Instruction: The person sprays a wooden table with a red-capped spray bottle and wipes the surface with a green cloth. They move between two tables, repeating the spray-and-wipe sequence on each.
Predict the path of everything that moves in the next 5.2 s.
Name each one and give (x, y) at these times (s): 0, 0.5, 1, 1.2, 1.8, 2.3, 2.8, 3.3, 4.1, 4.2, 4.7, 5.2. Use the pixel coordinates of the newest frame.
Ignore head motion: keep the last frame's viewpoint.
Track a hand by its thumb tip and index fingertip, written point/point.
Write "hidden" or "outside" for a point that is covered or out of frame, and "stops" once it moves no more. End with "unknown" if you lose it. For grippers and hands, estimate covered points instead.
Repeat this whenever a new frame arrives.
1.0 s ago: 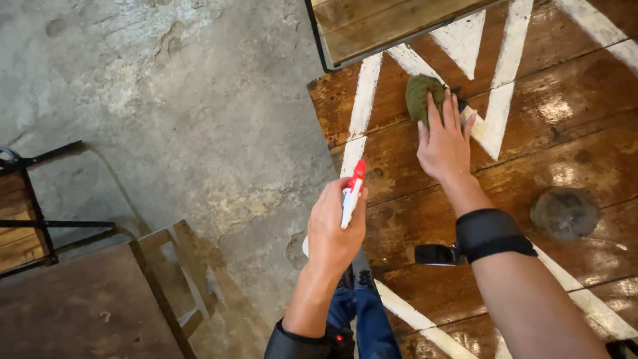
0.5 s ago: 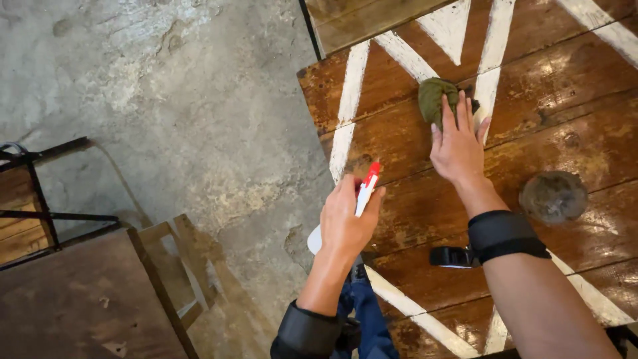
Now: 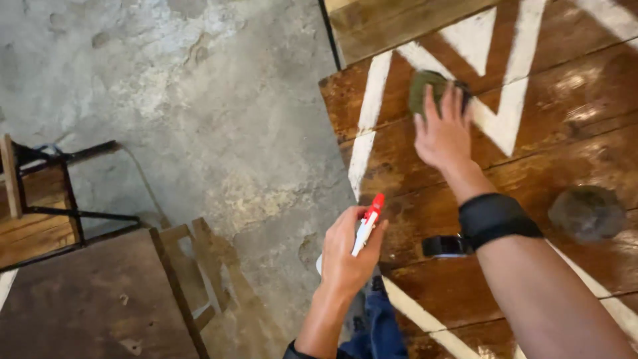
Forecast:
white spray bottle with red nozzle: (363, 233) (354, 225) (360, 239) (353, 254) (370, 261) (385, 265) (372, 278) (383, 298) (383, 337) (388, 345) outside outside
olive green cloth: (433, 94) (364, 136) (439, 116) (365, 164) (439, 146) (516, 132) (386, 193) (432, 205) (382, 263) (402, 259) (431, 289) outside
left hand: (383, 224)/(369, 213) (371, 213)/(359, 209) (376, 228)/(364, 225) (371, 241)/(359, 238) (388, 248)/(376, 244) (403, 252)/(391, 248) (388, 267)/(376, 262) (400, 287)/(387, 283) (400, 324)/(389, 317) (404, 332)/(394, 328) outside outside
right hand: (419, 119)/(435, 86) (372, 158)/(364, 130) (422, 140)/(435, 112) (363, 191)/(356, 164) (437, 171)/(445, 141) (501, 157)/(517, 130) (384, 221)/(379, 192) (433, 232)/(437, 202) (393, 294)/(380, 269) (414, 282)/(402, 257) (435, 318)/(432, 291) outside

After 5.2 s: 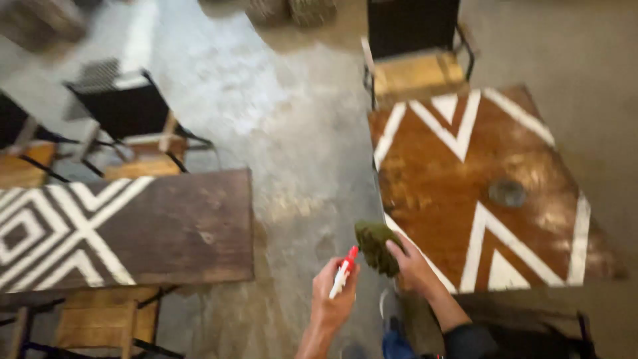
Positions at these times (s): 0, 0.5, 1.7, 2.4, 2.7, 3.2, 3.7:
white spray bottle with red nozzle: (341, 277) (234, 327) (114, 298) outside outside (11, 236) (40, 213)
olive green cloth: (378, 246) (343, 246) (261, 153) (171, 187) (161, 186) (111, 181) (99, 187)
left hand: (356, 268)/(350, 267) (249, 316)/(242, 303) (124, 274)/(122, 267) outside outside (20, 216)/(27, 210) (46, 200)/(50, 189)
right hand: (389, 241)/(384, 230) (346, 250)/(344, 229) (262, 147)/(261, 125) (168, 188)/(175, 158) (163, 177)/(170, 172) (100, 174)/(114, 152) (96, 168)/(92, 158)

